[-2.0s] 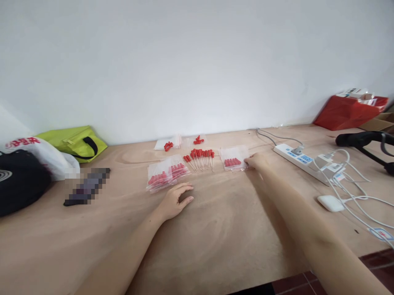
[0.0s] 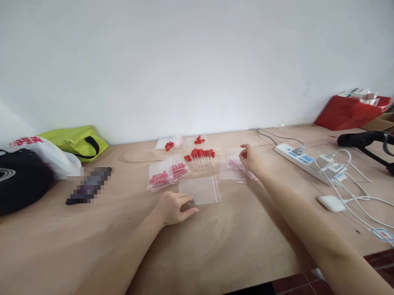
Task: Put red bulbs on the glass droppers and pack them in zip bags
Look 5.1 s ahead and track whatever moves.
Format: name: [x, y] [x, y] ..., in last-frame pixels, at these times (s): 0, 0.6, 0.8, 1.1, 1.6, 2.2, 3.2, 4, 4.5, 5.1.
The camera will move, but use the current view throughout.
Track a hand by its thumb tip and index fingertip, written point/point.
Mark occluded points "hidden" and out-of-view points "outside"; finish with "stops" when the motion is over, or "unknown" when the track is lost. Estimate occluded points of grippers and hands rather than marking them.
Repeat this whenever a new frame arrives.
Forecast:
clear zip bag: [199, 190] [199, 190] [199, 190] [199, 190] [199, 190] [199, 190] [203, 190] [206, 188] stops
clear zip bag: [233, 167] [240, 164] stops
glass dropper with red bulb: hidden hidden [211, 158] [222, 154] [234, 172] [232, 173] [208, 188] stops
left hand: [196, 209]/[195, 202] [195, 203]/[198, 189] [197, 204]/[199, 190] [197, 204]/[198, 190] [197, 203]/[198, 190] [197, 203]/[198, 190] [199, 200]/[198, 187] [193, 197]/[196, 192] stops

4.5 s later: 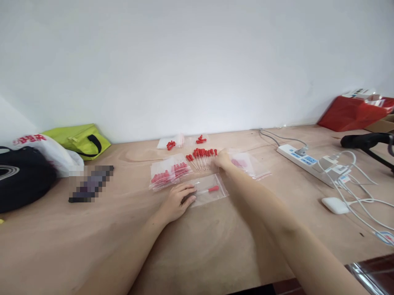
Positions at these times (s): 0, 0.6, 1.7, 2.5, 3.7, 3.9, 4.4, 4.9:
glass dropper with red bulb: hidden [237, 168] [211, 183] [211, 183] hidden hidden hidden hidden
glass dropper with red bulb: hidden hidden hidden [237, 161] [213, 179] [210, 180] hidden hidden

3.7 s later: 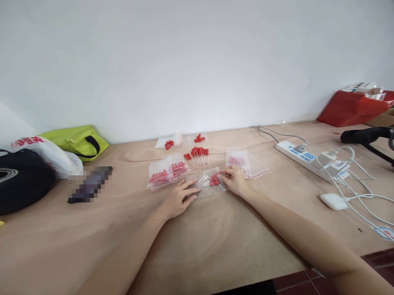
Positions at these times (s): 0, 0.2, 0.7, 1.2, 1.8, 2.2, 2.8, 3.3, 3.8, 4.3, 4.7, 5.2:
glass dropper with red bulb: hidden hidden hidden hidden [232, 166] [231, 168] [231, 169] [209, 176] hidden hidden hidden hidden
right hand: [220, 175]/[217, 174] [221, 177]/[215, 175] [216, 159]/[213, 158] unknown

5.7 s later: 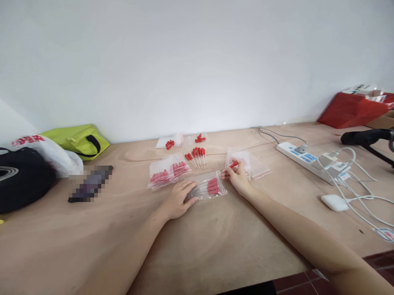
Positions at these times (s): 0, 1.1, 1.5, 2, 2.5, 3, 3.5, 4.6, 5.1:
clear zip bag: [207, 187] [205, 184] [204, 184] [204, 183] [205, 187] [232, 160] [220, 159] stops
clear zip bag: [240, 162] [240, 162] [240, 162] [240, 162] [240, 162] [240, 162] [239, 165] [207, 194] [208, 194]
glass dropper with red bulb: [228, 169] [213, 175] [204, 179] hidden hidden hidden hidden hidden hidden
right hand: [226, 167]/[232, 161] [210, 174]/[213, 175] [210, 174]/[210, 177] [210, 175]/[210, 176] [210, 181]/[216, 181] [235, 151]/[239, 154] [234, 160]/[243, 158] [200, 182]/[201, 179] [208, 159]/[209, 158]

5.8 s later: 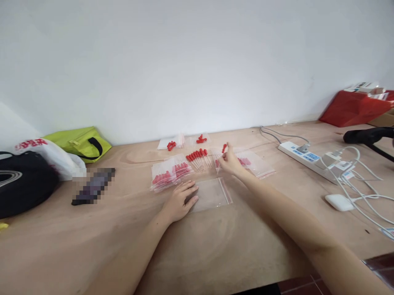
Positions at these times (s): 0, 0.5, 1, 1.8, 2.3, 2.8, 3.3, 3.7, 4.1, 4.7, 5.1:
glass dropper with red bulb: [222, 154] [236, 171] [228, 176] [212, 189] [210, 186] [210, 186] [210, 186] [210, 186] [210, 186] [210, 186] hidden
glass dropper with red bulb: hidden hidden hidden hidden hidden [207, 158] [223, 156] [240, 170] [235, 171] [217, 188] [214, 188]
right hand: [220, 159]/[225, 145] [233, 172]/[242, 157] [230, 172]/[235, 165] [216, 190]/[213, 188] [228, 174]/[225, 176] [207, 160]/[207, 159] [220, 165]/[227, 146] [237, 167]/[245, 159] [238, 165]/[240, 165] [220, 187]/[218, 188] [221, 187]/[219, 187]

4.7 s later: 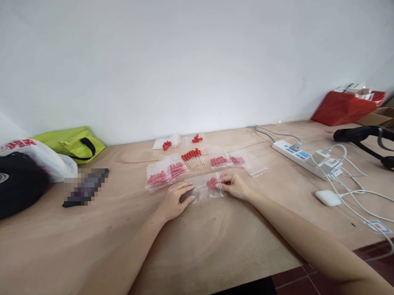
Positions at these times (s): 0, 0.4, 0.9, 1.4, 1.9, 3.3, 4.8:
glass dropper with red bulb: hidden hidden hidden [200, 158] [200, 158] [202, 157] [214, 181]
right hand: [215, 186]/[213, 187] [216, 186]/[214, 186] [209, 161]/[209, 160] unknown

